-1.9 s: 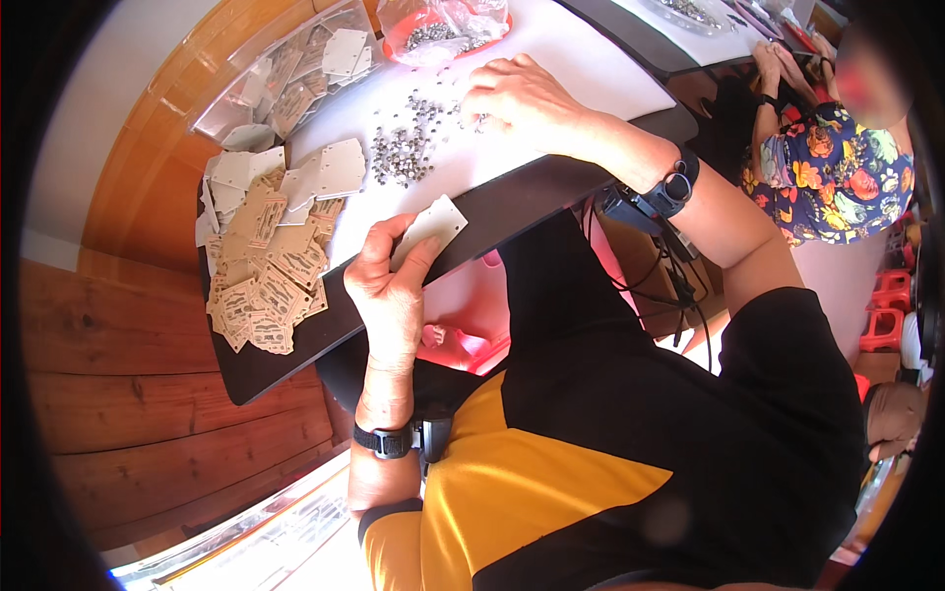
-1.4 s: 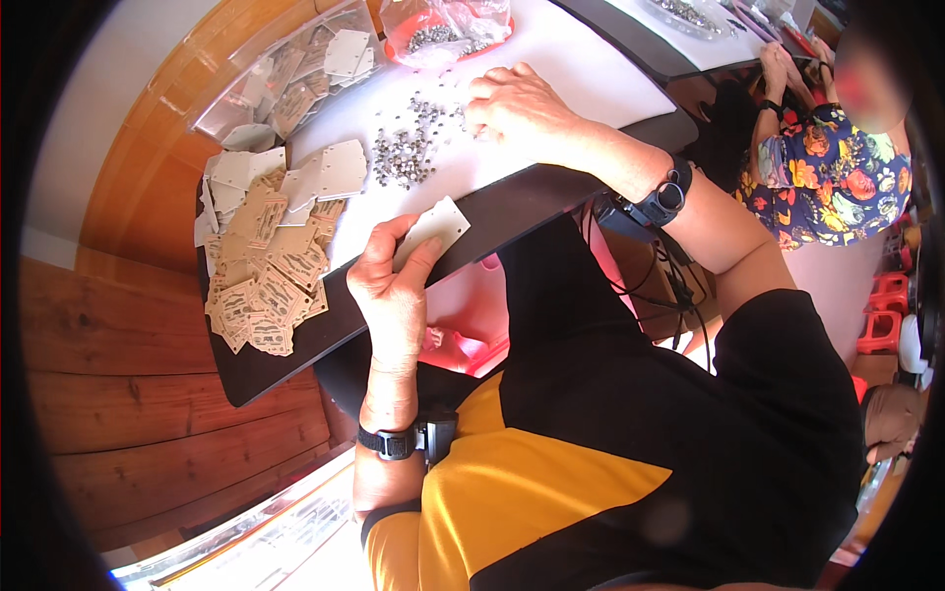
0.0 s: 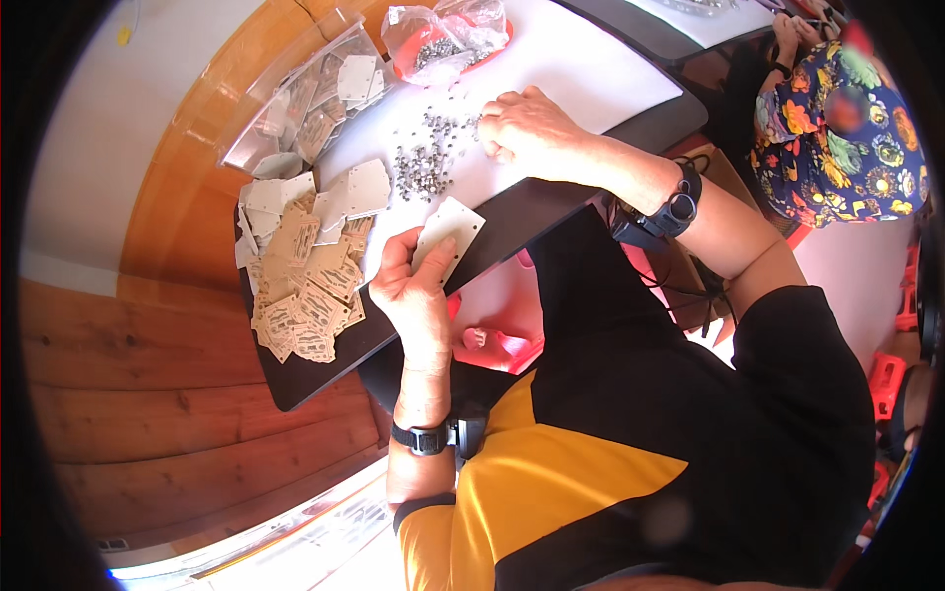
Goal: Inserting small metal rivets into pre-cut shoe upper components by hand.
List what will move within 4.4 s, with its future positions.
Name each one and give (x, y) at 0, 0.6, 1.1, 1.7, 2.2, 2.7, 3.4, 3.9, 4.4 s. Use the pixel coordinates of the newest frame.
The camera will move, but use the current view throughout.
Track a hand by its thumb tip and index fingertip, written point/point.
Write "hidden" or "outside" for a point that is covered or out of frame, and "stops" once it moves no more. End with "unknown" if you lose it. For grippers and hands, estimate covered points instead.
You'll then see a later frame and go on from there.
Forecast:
tan printed patch with white backing: (450, 233) (461, 232) (467, 235) (464, 234) (483, 272) (502, 299) (525, 304) (506, 254) (468, 235)
left hand: (447, 242)/(433, 228) (457, 233)/(442, 218) (468, 241)/(448, 219) (476, 248)/(464, 226) (486, 278)/(473, 266) (504, 320)/(483, 317) (529, 334)/(515, 326) (477, 274)/(464, 255) (447, 248)/(436, 231)
right hand: (499, 152)/(500, 148) (463, 199)/(465, 193) (465, 212)/(475, 202) (478, 220)/(475, 203) (506, 275)/(511, 243) (522, 319)/(534, 297) (540, 313)/(552, 308) (527, 236)/(519, 226) (506, 157)/(504, 154)

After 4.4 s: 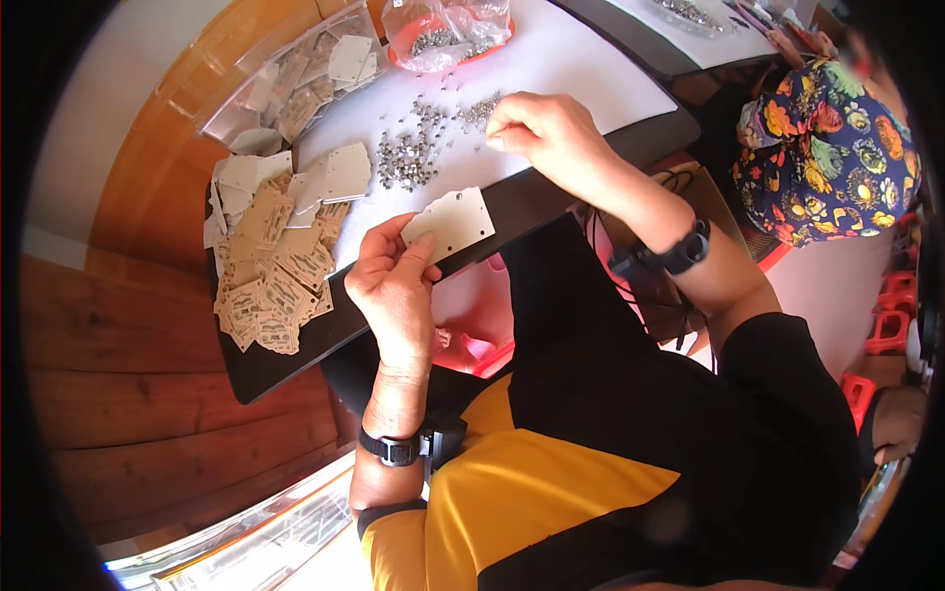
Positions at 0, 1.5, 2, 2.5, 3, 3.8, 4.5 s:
tan printed patch with white backing: (450, 223) (453, 226) (455, 216) (470, 191) (473, 213) stops
left hand: (428, 235)/(417, 217) (431, 228)/(422, 210) (437, 223)/(424, 203) (452, 210)/(441, 198) (445, 213)/(439, 206) (450, 216)/(449, 209) (452, 216)/(450, 207)
right hand: (495, 146)/(493, 144) (446, 201)/(444, 195) (444, 195)/(444, 187) (467, 170)/(466, 166) (499, 125)/(496, 124) (500, 119)/(496, 115) (500, 118)/(499, 114)

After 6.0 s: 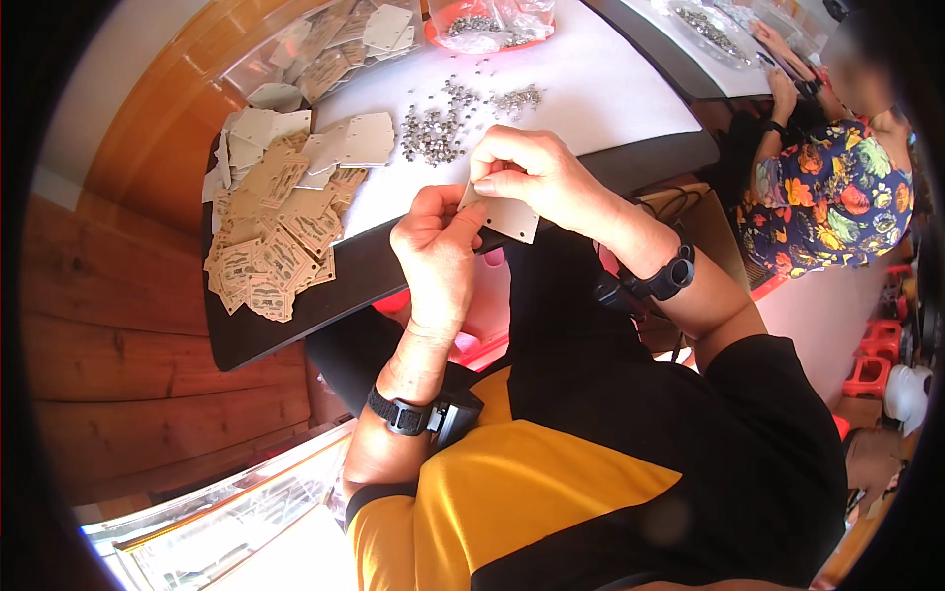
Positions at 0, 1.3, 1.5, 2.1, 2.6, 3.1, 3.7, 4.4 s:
tan printed patch with white backing: (499, 211) (472, 216) (434, 227) (450, 230) (466, 223) stops
left hand: (480, 202)/(474, 193) (465, 232)/(447, 197) (416, 245)/(391, 213) (456, 257)/(456, 228) (476, 252)/(477, 226) (478, 257)/(477, 226) (477, 258)/(474, 224) (468, 247)/(468, 233)
right hand: (481, 185)/(488, 180) (497, 162)/(503, 172) (501, 122)/(505, 120) (480, 125)/(486, 119) (493, 198)/(500, 189) (493, 204)/(499, 201) (491, 189)/(494, 185) (467, 120)/(464, 126)

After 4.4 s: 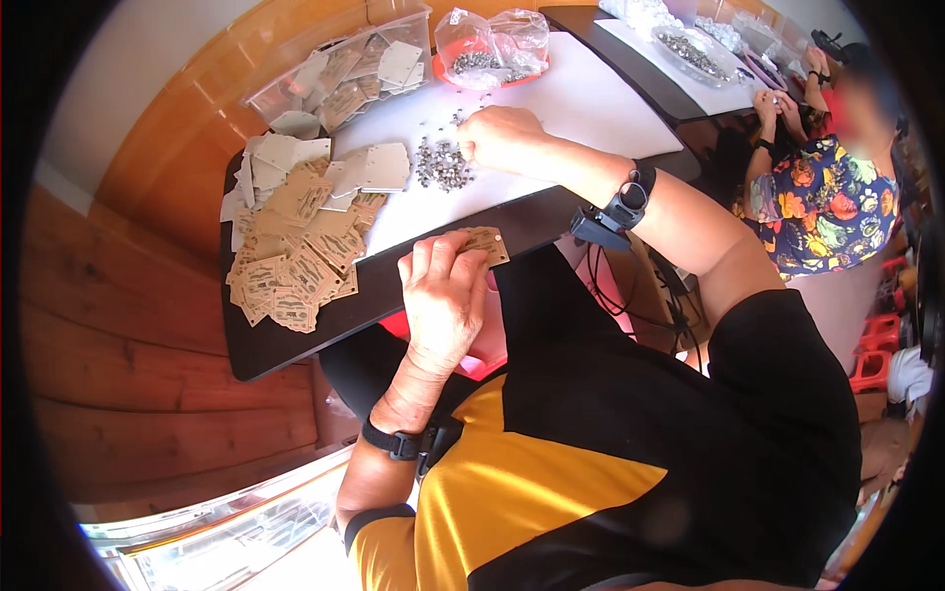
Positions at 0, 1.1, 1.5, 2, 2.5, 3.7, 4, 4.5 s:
tan printed patch with white backing: (472, 248) (488, 248) stops
right hand: (476, 150)/(474, 155) (493, 222)/(499, 219) stops

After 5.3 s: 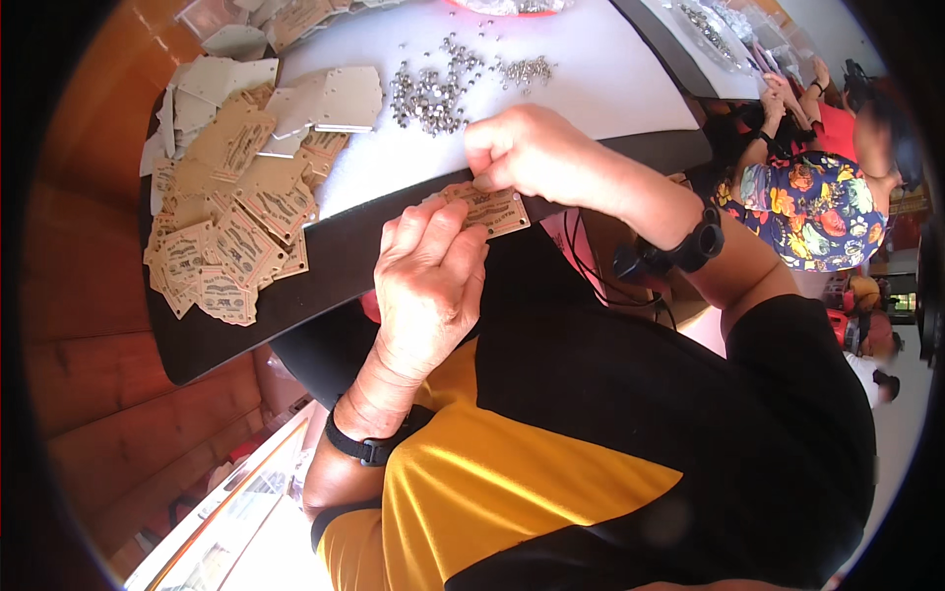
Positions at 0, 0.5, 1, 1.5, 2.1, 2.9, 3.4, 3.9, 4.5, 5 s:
left hand: (477, 247)/(482, 232) (479, 245)/(483, 233) (470, 256)/(484, 233) (471, 258)/(486, 234) (465, 259)/(489, 237) (456, 251)/(468, 233) unknown
right hand: (485, 184)/(496, 181) (478, 115)/(478, 115) (476, 156)/(483, 150) (467, 181)/(472, 175) (469, 186)/(473, 181) (530, 202)/(532, 193) outside unknown

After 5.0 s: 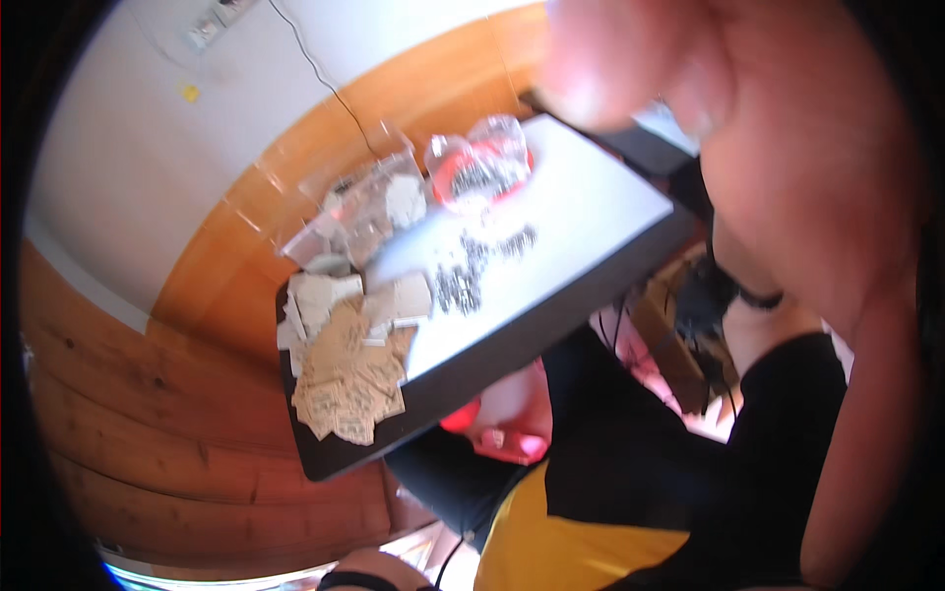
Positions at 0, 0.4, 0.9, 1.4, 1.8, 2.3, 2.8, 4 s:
white backing card: (409, 297) (409, 297) (409, 297) (405, 303) (357, 313) (419, 365) (468, 364) (431, 366)
tan printed patch: hidden hidden hidden hidden hidden (348, 345) (351, 333) (436, 348)
left hand: outside/(295, 590) (375, 487)/(359, 461) (411, 340)/(411, 295) (407, 340)/(401, 282) (377, 337)/(332, 285) (387, 387)/(424, 371) (356, 363)/(344, 341) (430, 374)/(409, 344)
right hand: (575, 139)/(505, 58) (547, 99)/(478, 34) (545, 244)/(496, 181) (536, 332)/(528, 316) (502, 347)/(498, 334) (442, 359)/(439, 350) (488, 350)/(486, 343) (460, 387)/(451, 366)

